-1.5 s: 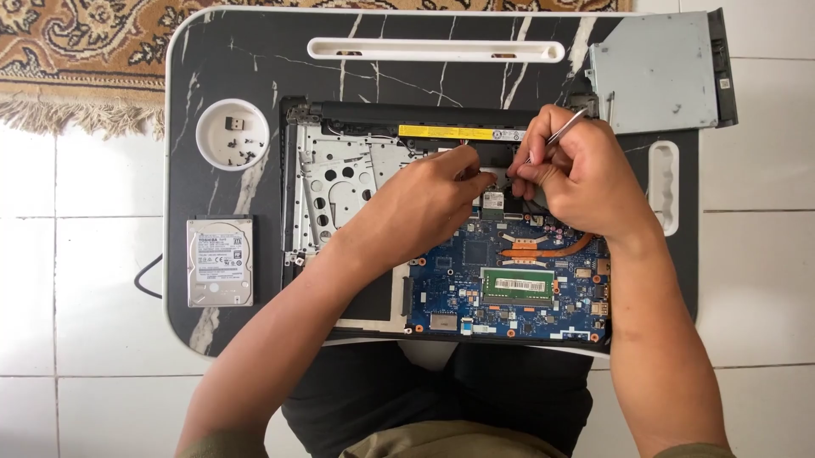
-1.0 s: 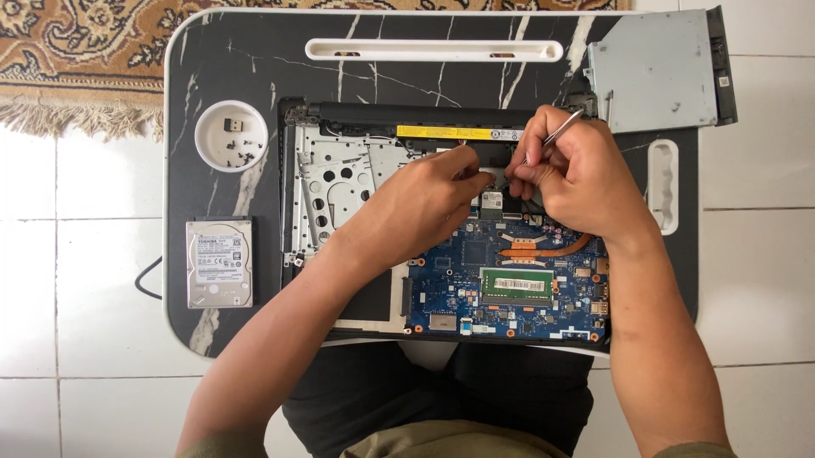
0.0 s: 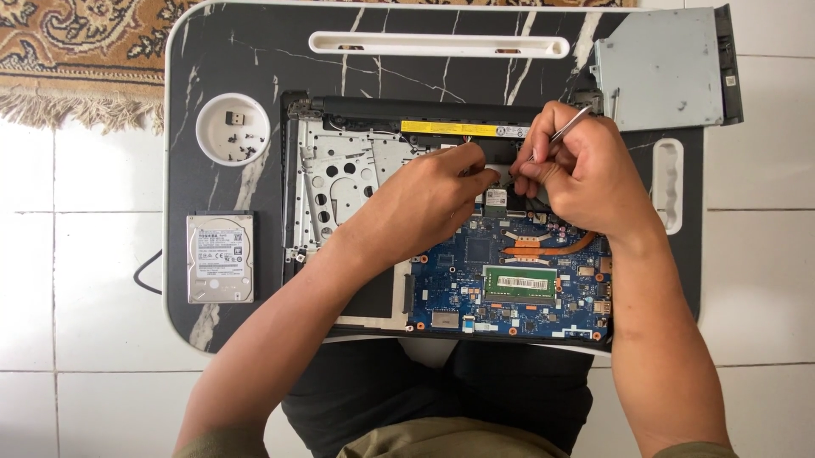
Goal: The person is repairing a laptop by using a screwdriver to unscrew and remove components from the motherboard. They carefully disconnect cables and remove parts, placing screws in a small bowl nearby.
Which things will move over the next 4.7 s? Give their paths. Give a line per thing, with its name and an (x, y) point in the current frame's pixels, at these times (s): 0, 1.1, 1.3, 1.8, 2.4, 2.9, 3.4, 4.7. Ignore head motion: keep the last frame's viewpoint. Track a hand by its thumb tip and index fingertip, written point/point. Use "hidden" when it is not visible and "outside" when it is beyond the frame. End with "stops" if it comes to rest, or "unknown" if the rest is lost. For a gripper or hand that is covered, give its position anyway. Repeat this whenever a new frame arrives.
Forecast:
metal tweezers: (560, 134) (555, 135) (555, 140) (551, 147) (542, 151) (536, 152) (532, 148) (534, 143)
left hand: (468, 190)/(490, 183) (468, 188)/(491, 182) (470, 189)/(486, 182) (485, 211)/(484, 185) (484, 211)/(483, 191) (481, 212)/(484, 190) (481, 214)/(484, 188) (486, 221)/(486, 186)
right hand: (517, 156)/(539, 166) (510, 153)/(533, 168) (509, 156)/(531, 177) (517, 151)/(529, 183) (522, 153)/(525, 185) (523, 158)/(519, 189) (517, 162)/(516, 191) (516, 158)/(521, 179)

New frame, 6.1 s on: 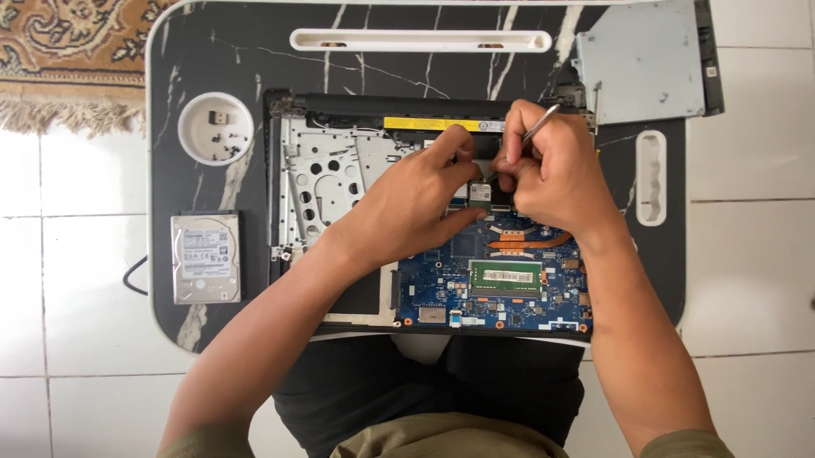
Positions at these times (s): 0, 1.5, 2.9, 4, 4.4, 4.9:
metal tweezers: (530, 134) (522, 141) (530, 142) (523, 153) (517, 155) (525, 154)
right hand: (489, 153)/(515, 170) (498, 150)/(509, 178) (495, 152)/(513, 180) (501, 151)/(509, 185) (510, 154)/(509, 185) (507, 148)/(509, 182)

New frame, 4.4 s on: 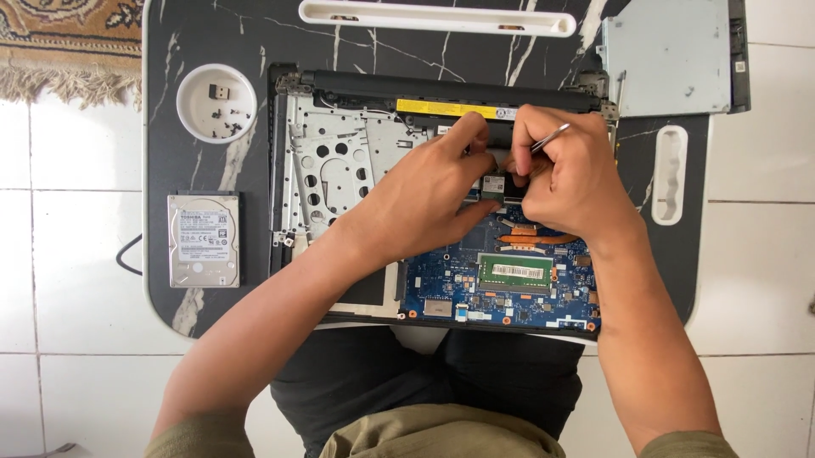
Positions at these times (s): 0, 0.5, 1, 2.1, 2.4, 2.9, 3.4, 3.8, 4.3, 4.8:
metal tweezers: (540, 144) (548, 144) (555, 141) (551, 141) (544, 145) (575, 126) (597, 117) (569, 108) (531, 132) (550, 114)
thin antenna wires: (498, 169) (499, 168) (499, 168) (499, 169) (499, 169) (495, 166) (500, 165) (490, 166) (475, 170) (476, 161)
left hand: (489, 207)/(485, 172) (491, 204)/(487, 170) (491, 203)/(485, 170) (490, 207)/(484, 168) (489, 204)/(484, 168) (495, 204)/(484, 171) (497, 207)/(490, 171) (484, 184)/(505, 146) (476, 181)/(477, 178) (473, 177)/(477, 156)
right hand: (532, 143)/(529, 176) (529, 136)/(529, 172) (519, 137)/(537, 175) (511, 139)/(533, 177) (530, 141)/(530, 179) (552, 137)/(550, 156) (541, 124)/(563, 138) (534, 138)/(528, 137) (501, 162)/(506, 160) (507, 142)/(519, 150)

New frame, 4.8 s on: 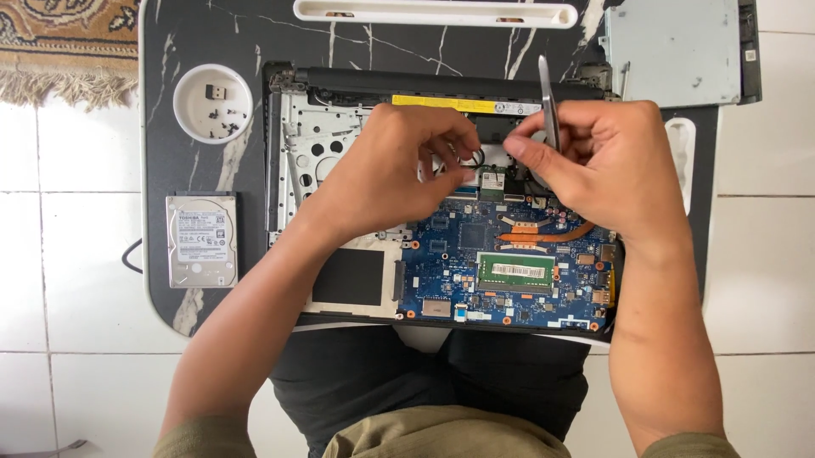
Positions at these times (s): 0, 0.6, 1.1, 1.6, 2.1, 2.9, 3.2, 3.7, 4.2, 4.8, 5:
metal tweezers: (550, 112) (521, 139) (518, 133) (524, 134) (519, 138) (523, 142) (523, 139) (526, 131) stops
left hand: (472, 178)/(475, 156) (458, 208)/(479, 169) (499, 188)/(490, 188) (486, 145)/(479, 152) (471, 141)/(475, 148) (449, 114)/(452, 113) (469, 157)/(493, 148) (480, 182)/(477, 183) (483, 156)/(493, 158) (505, 166)/(495, 166) (490, 149)/(477, 160)
right hand: (506, 142)/(519, 149) (495, 159)/(499, 162) (497, 160)/(497, 163) (501, 163)/(502, 161) (498, 168)/(498, 167) (501, 172)/(503, 177) (500, 168)/(500, 171) (498, 157)/(502, 165) stops

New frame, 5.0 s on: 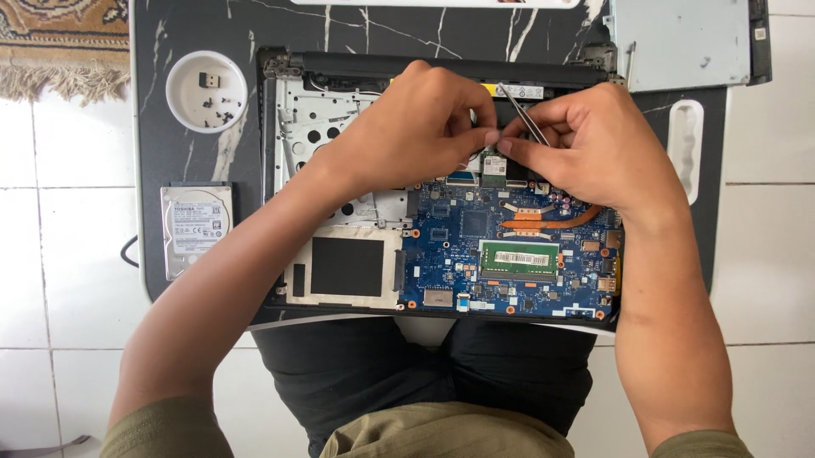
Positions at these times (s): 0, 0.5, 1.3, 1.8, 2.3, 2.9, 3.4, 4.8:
metal tweezers: (526, 118) (570, 73) (615, 77) (562, 95) (558, 97) (556, 100) (556, 102) (551, 108)
left hand: (494, 138)/(482, 149) (483, 135)/(481, 156) (477, 132)/(477, 154) (477, 133)/(476, 156) (478, 135)/(478, 156) (480, 137)/(478, 155) (481, 135)/(479, 154) (487, 139)/(481, 155)
right hand: (498, 144)/(503, 150) (529, 100)/(530, 101) (561, 106)/(567, 106) (537, 123)/(528, 129) (539, 124)/(523, 134) (536, 124)/(521, 139) (541, 124)/(523, 141) (548, 126)/(520, 144)

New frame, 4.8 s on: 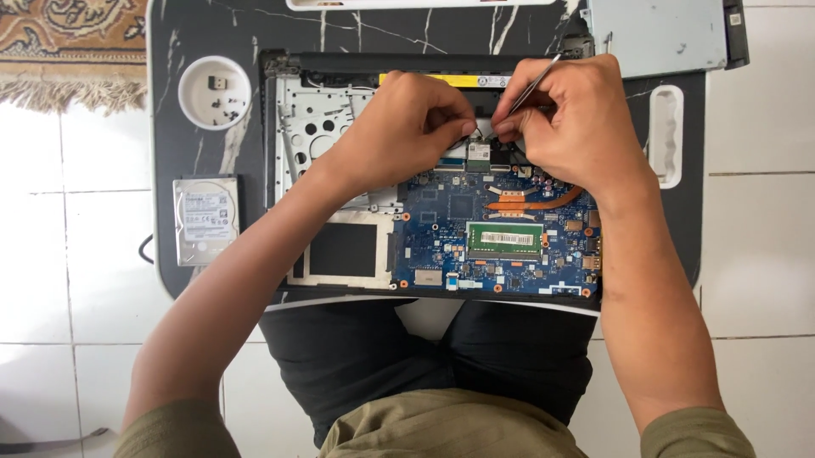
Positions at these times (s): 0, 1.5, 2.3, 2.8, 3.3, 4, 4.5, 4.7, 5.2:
left hand: (472, 123)/(468, 139) (467, 140)/(460, 147) (476, 130)/(469, 142) (478, 128)/(482, 127) (477, 130)/(472, 134) (474, 134)/(472, 138) (476, 139)/(470, 139) stops
right hand: (527, 108)/(501, 126) (512, 104)/(499, 122) (513, 110)/(499, 130) stops

